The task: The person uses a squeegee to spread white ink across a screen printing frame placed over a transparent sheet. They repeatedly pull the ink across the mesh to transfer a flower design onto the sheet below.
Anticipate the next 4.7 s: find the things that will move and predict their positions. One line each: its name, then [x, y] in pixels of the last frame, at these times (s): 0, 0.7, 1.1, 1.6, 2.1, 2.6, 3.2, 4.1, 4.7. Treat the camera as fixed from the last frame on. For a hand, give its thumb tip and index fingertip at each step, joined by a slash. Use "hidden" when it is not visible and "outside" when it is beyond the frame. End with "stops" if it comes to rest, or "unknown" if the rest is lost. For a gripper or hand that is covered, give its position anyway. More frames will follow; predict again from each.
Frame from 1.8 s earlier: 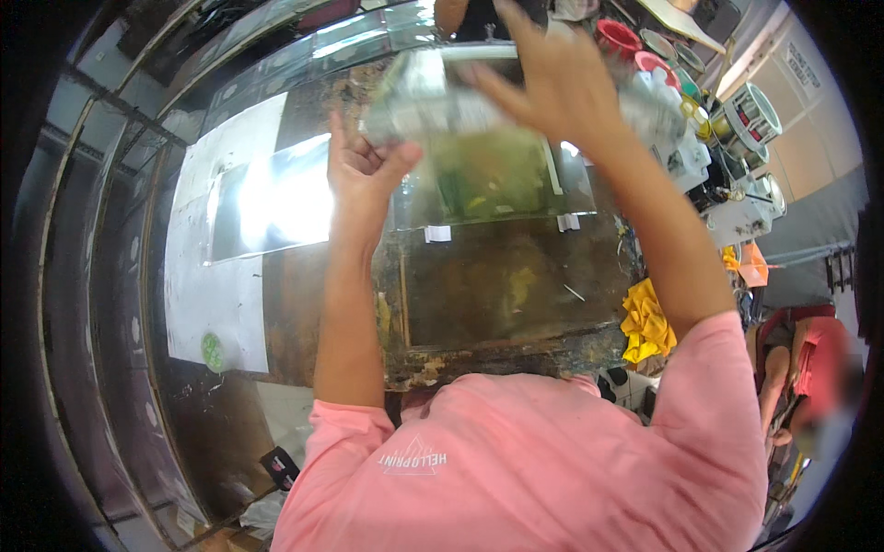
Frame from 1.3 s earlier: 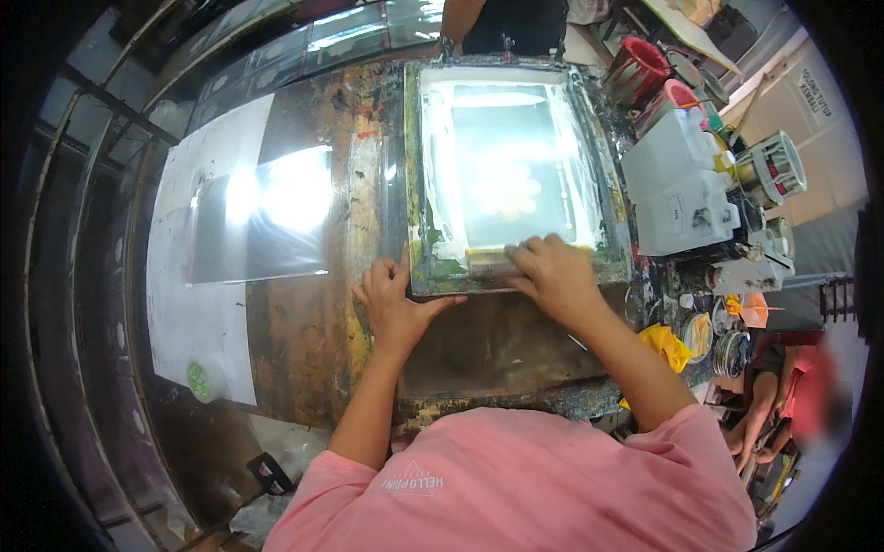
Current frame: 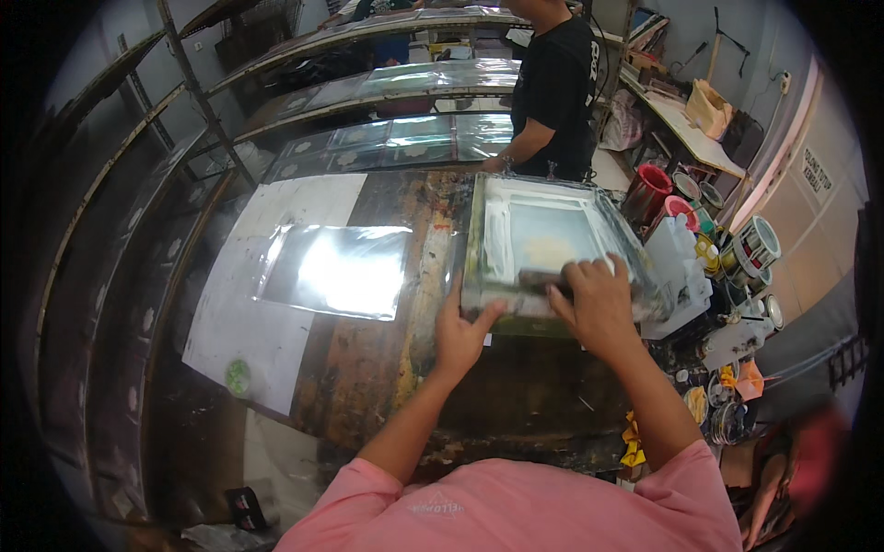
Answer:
screen printing frame: [555, 248] [558, 136] [539, 161] [527, 179] [558, 166] [574, 166] [573, 170] [576, 174] [569, 230]
wooden squeegee: [569, 282] [573, 102] [572, 132] [564, 146] [570, 130] hidden hidden hidden [581, 255]
transparent plastic sheet: hidden [543, 259] [416, 242] [378, 200] [378, 200] hidden hidden hidden hidden
transparent plastic sheet: [336, 270] [336, 270] [336, 270] [333, 265] [424, 274] [538, 277] [542, 272] [549, 270] [565, 312]
left hand: [504, 304]/[468, 270] [505, 272]/[481, 242] [369, 267]/[352, 244] [388, 305]/[377, 290] [518, 346]/[491, 293] [607, 343]/[588, 289] [607, 343]/[590, 288] [606, 338]/[581, 288] [516, 286]/[477, 244]
right hand: [549, 289]/[570, 274] [557, 101]/[586, 116] [554, 129]/[588, 140] [542, 152]/[580, 157] [549, 134]/[577, 129] [564, 114]/[585, 110] [559, 114]/[589, 130] [560, 125]/[588, 138] [551, 260]/[581, 213]

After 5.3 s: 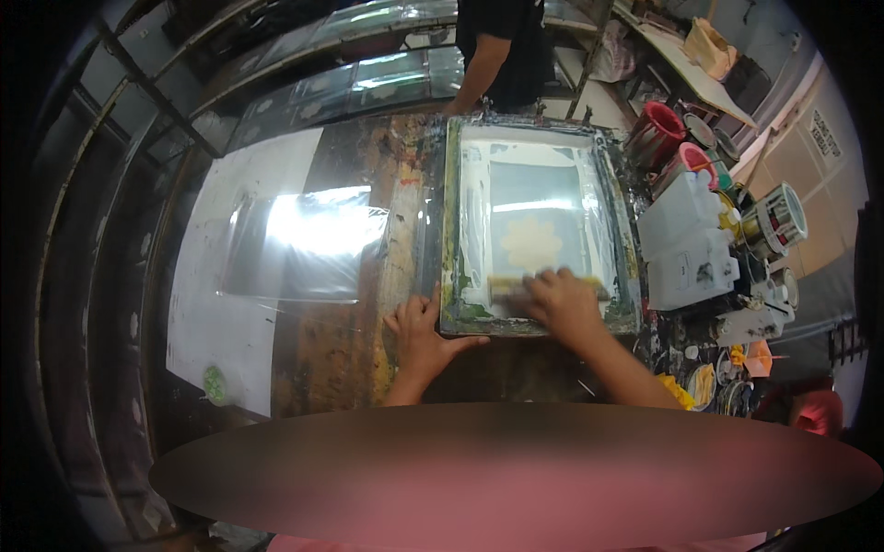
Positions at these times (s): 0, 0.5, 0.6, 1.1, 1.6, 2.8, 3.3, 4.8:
screen printing frame: [533, 224] [538, 216] [536, 217] [536, 236] [582, 229] [518, 159] [538, 125] [592, 125]
wooden squeegee: [543, 291] [544, 130] [535, 139] [552, 314] [615, 232] [585, 116] [584, 62] hidden
transparent plastic sheet: [297, 248] [297, 248] [297, 248] [297, 248] [297, 248] [286, 266] [328, 261] [535, 257]
left hand: [484, 345]/[440, 291] [492, 343]/[436, 283] [493, 338]/[435, 282] [486, 346]/[434, 295] [508, 328]/[423, 257] [335, 303]/[305, 278] [426, 304]/[404, 286] [603, 339]/[581, 274]
right hand: [528, 304]/[532, 283] [521, 143]/[534, 135] [517, 145]/[530, 137] [529, 313]/[550, 298] [582, 234]/[619, 221] [559, 104]/[608, 108] [544, 72]/[581, 54] [560, 41]/[600, 64]

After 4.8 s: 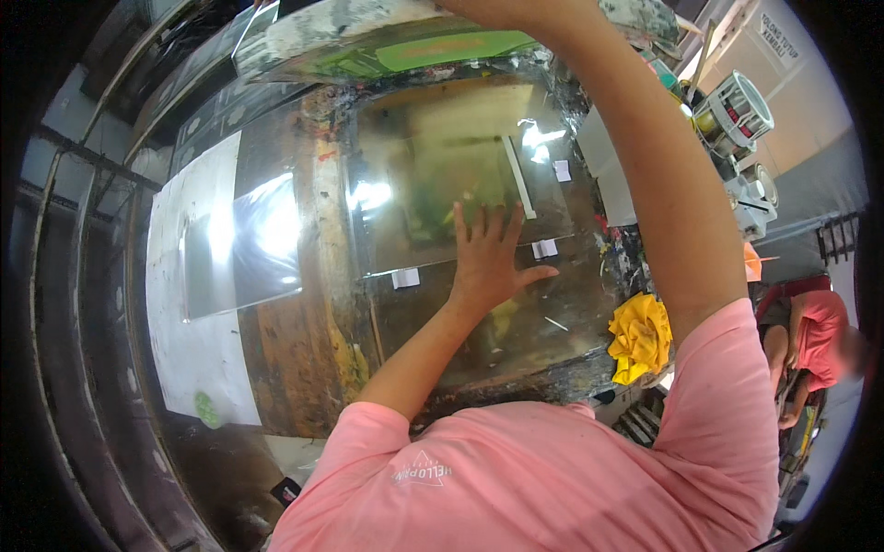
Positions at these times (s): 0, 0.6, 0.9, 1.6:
screen printing frame: [442, 39] [362, 82] [433, 196] [446, 162]
wooden squeegee: hidden [394, 13] [461, 200] [451, 129]
transparent plastic sheet: [459, 200] [434, 243] [444, 291] hidden
left hand: [554, 274]/[513, 206] [532, 295]/[493, 236] [388, 279]/[341, 227] [422, 299]/[362, 248]
right hand: outside [344, 36]/outside [427, 225]/[453, 142] [429, 149]/[442, 134]

